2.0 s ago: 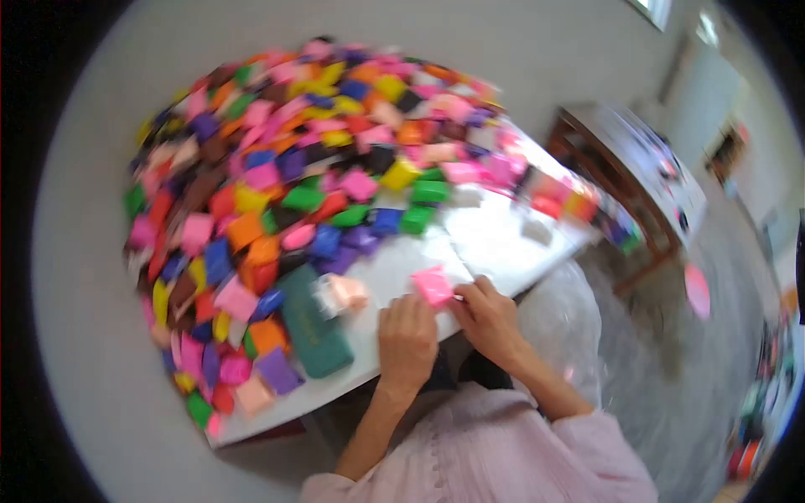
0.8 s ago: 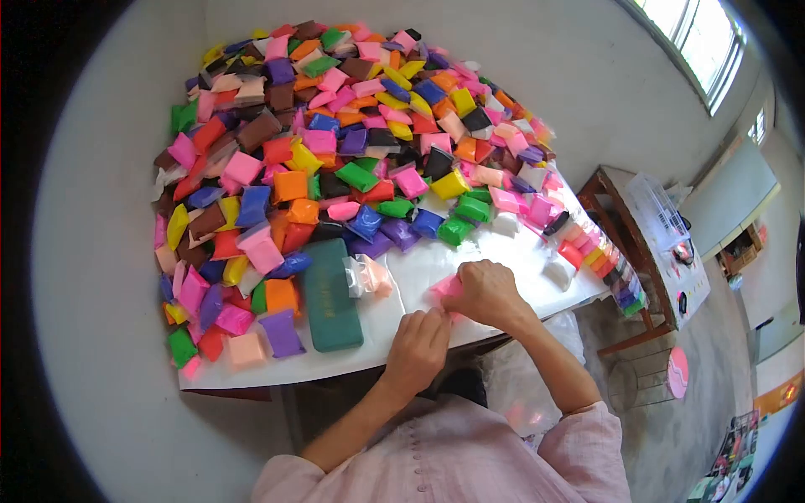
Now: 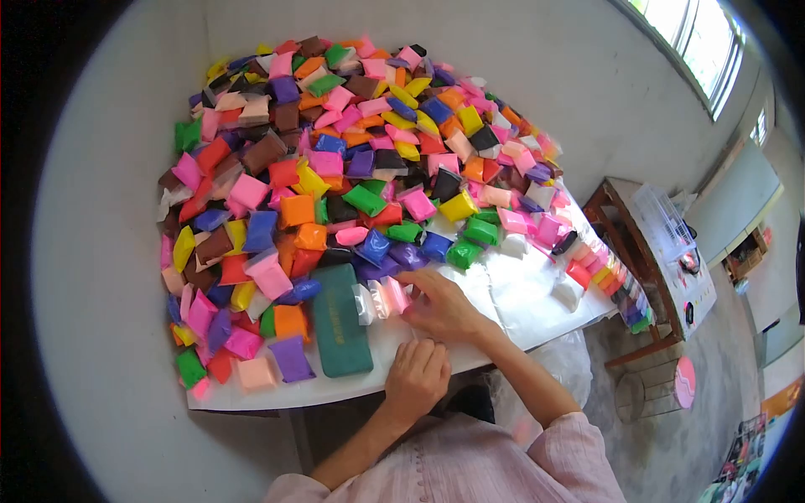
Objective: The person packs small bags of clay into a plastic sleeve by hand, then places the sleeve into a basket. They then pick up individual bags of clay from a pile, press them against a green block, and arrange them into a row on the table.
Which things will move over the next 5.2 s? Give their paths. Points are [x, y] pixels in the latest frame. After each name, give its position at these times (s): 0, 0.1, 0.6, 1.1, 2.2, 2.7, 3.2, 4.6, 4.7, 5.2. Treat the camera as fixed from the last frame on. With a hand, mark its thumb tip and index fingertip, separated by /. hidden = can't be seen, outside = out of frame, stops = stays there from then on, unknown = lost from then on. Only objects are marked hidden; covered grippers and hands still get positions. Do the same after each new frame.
hot pink clay bag: [418, 205] [418, 205] [418, 205] [414, 197] [470, 322] [469, 324] [473, 328] [410, 294] stops
left hand: [442, 356]/[441, 351] [441, 357]/[440, 349] [443, 352]/[439, 345] [445, 354]/[441, 349] [463, 348]/[460, 337] [457, 341]/[450, 345] [458, 352]/[459, 345] [399, 320]/[395, 272] [401, 320]/[396, 274] [403, 332]/[394, 289]
right hand: [410, 311]/[400, 278] [416, 312]/[407, 279] [352, 237]/[351, 222] [400, 220]/[410, 208] [487, 343]/[493, 339] [479, 346]/[489, 342] [491, 341]/[487, 335] [416, 314]/[411, 278] stops

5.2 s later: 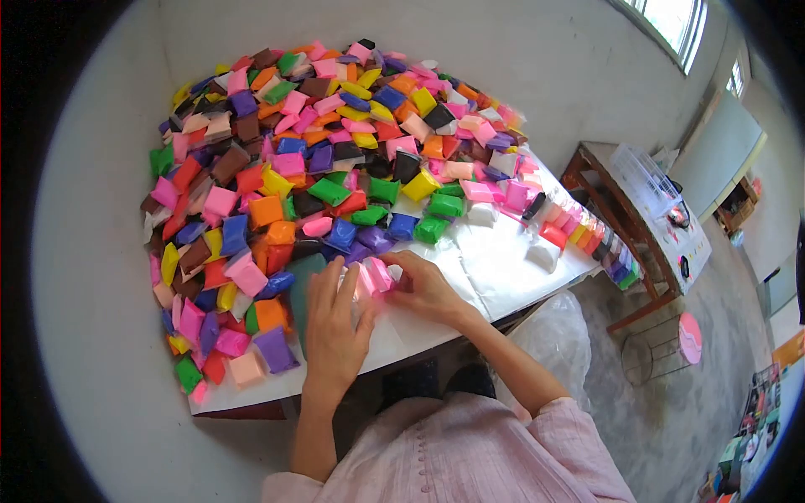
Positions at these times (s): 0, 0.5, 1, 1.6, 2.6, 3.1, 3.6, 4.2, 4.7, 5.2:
yellow clay bag: [420, 186] [420, 186] [420, 186] [433, 229] [461, 296] [459, 295] [447, 297] [453, 293] [452, 295] [428, 267]
left hand: [370, 309]/[355, 267] [430, 314]/[436, 300] [443, 311]/[440, 302] [435, 307]/[429, 278] [444, 312]/[440, 308] [440, 324]/[441, 321] [439, 320]/[438, 316] [439, 322]/[440, 317] [440, 327]/[441, 320] [417, 317]/[414, 303]
right hand: [389, 296]/[382, 259] [414, 297]/[404, 258] [437, 216]/[444, 206] [438, 226]/[452, 220] [468, 316]/[480, 312] [471, 322]/[480, 318] [454, 328]/[446, 291] [468, 315]/[476, 312] [460, 291]/[477, 295] [424, 285]/[430, 249]

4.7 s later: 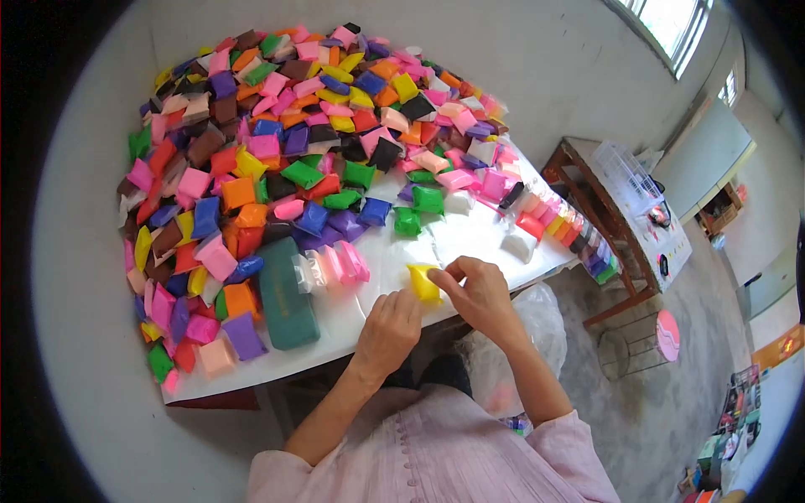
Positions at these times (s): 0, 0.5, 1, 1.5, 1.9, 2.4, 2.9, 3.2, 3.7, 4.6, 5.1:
yellow clay bag: [424, 282] [400, 253] [367, 251] stops
orange clay bag: [410, 135] [410, 135] [410, 135] [410, 135] [410, 135] [410, 135] [410, 135] [410, 135] [390, 119] [415, 185] [429, 277]
left hand: [410, 315]/[411, 308] [386, 303]/[383, 289] [352, 281]/[345, 238] [409, 302]/[426, 283] [420, 300]/[418, 295] [425, 299]/[421, 294] [425, 299]/[420, 293] [424, 302]/[420, 293] [425, 301]/[420, 294] [421, 293]/[416, 280] [424, 299]/[414, 287]
right hand: [431, 278]/[449, 283] [394, 271]/[402, 235] [371, 266]/[363, 236] [392, 275]/[386, 237] [430, 277]/[424, 253] [433, 272]/[427, 255] [430, 221]/[426, 212] [430, 161]/[431, 153] [392, 106]/[394, 104] [399, 193]/[423, 177] [444, 294]/[449, 283]

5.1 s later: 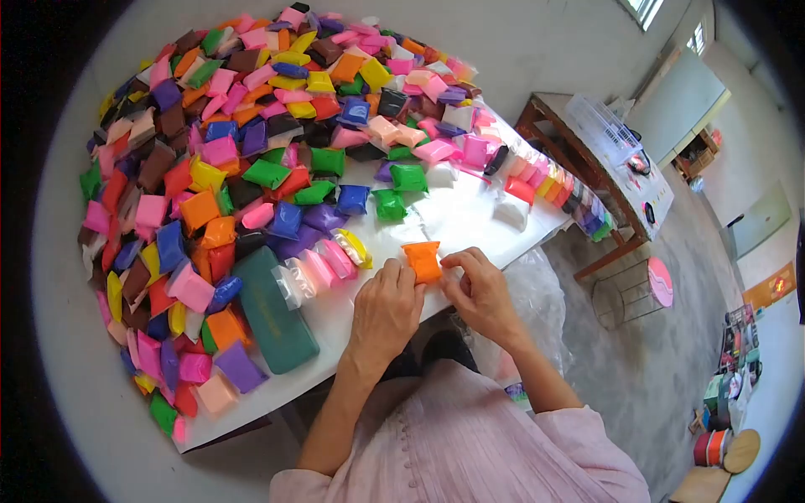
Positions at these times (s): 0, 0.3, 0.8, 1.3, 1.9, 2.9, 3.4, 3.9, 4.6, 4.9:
orange clay bag: [423, 262] [423, 260] [422, 263] [423, 253] [404, 246] [409, 253] [365, 235] stops
left hand: [423, 289]/[411, 278] [417, 287]/[410, 283] [412, 286]/[407, 286] [416, 299]/[416, 288] [407, 285]/[403, 281] [382, 281]/[386, 276] [357, 291]/[360, 280] [373, 255]/[363, 210] [423, 295]/[427, 287] [423, 290]/[419, 291]
right hand: [444, 280]/[447, 266] [440, 283]/[446, 272] [443, 282]/[449, 281] [414, 268]/[430, 256] [395, 263]/[409, 216] [427, 260]/[409, 234] [377, 254]/[363, 227] [374, 255]/[361, 220] [411, 266]/[398, 232] [405, 219]/[392, 195]

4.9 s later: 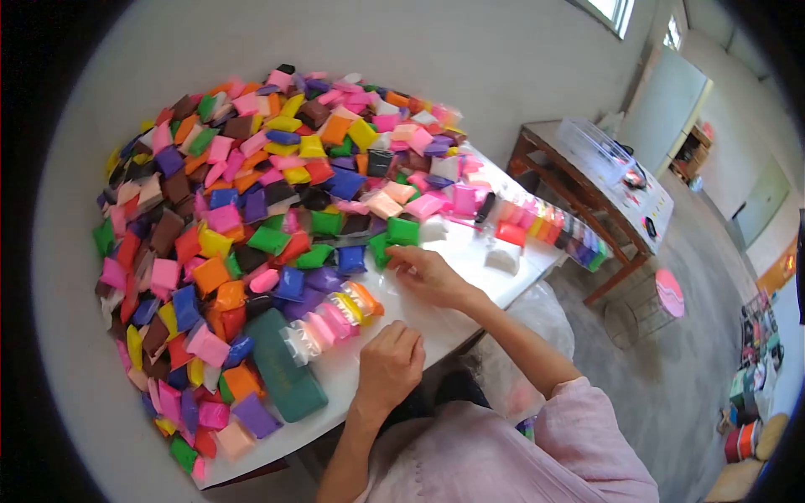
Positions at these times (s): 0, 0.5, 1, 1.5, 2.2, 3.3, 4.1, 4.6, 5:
red clay bag: [293, 248] [293, 248] [329, 235] [429, 317] [425, 317] [435, 321] [427, 315] [427, 317] [436, 320]
left hand: [418, 342]/[414, 344] [422, 343]/[416, 343] [420, 346]/[415, 343] [432, 347]/[414, 334] [418, 342]/[413, 345] [416, 348]/[417, 345] [464, 333]/[454, 325] [460, 336]/[452, 326] [458, 348]/[463, 332]
right hand: [401, 275]/[386, 253] [323, 251]/[318, 236] [330, 247]/[338, 219] [454, 328]/[457, 309] [444, 335]/[452, 332] [446, 304]/[446, 299] [455, 229]/[454, 225] [458, 249]/[459, 248] [530, 369]/[533, 366]

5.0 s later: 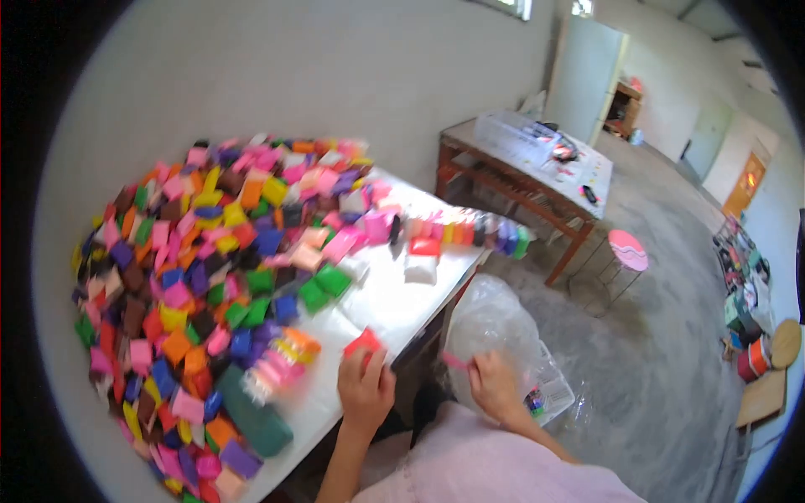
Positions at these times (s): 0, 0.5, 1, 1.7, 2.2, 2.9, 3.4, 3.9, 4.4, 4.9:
pink plastic knife: [457, 363] [499, 417] [533, 458] hidden hidden [529, 426] [409, 307] [391, 327] [401, 337] [399, 338]
left hand: [385, 365]/[382, 350] [400, 446]/[405, 445] [414, 431]/[420, 433] [415, 437]/[421, 439] [402, 451]/[409, 454] [367, 469]/[375, 470] [384, 379]/[382, 371] [373, 344]/[370, 334] [386, 356]/[378, 348] [383, 355]/[382, 350]
right hand: [471, 368]/[474, 364] [539, 459]/[534, 460] [516, 438]/[512, 441] [520, 429]/[514, 434] [483, 408]/[481, 415] [527, 429]/[522, 436] [407, 323]/[407, 324] [385, 336]/[395, 342] [392, 348]/[388, 349] [391, 348]/[389, 352]

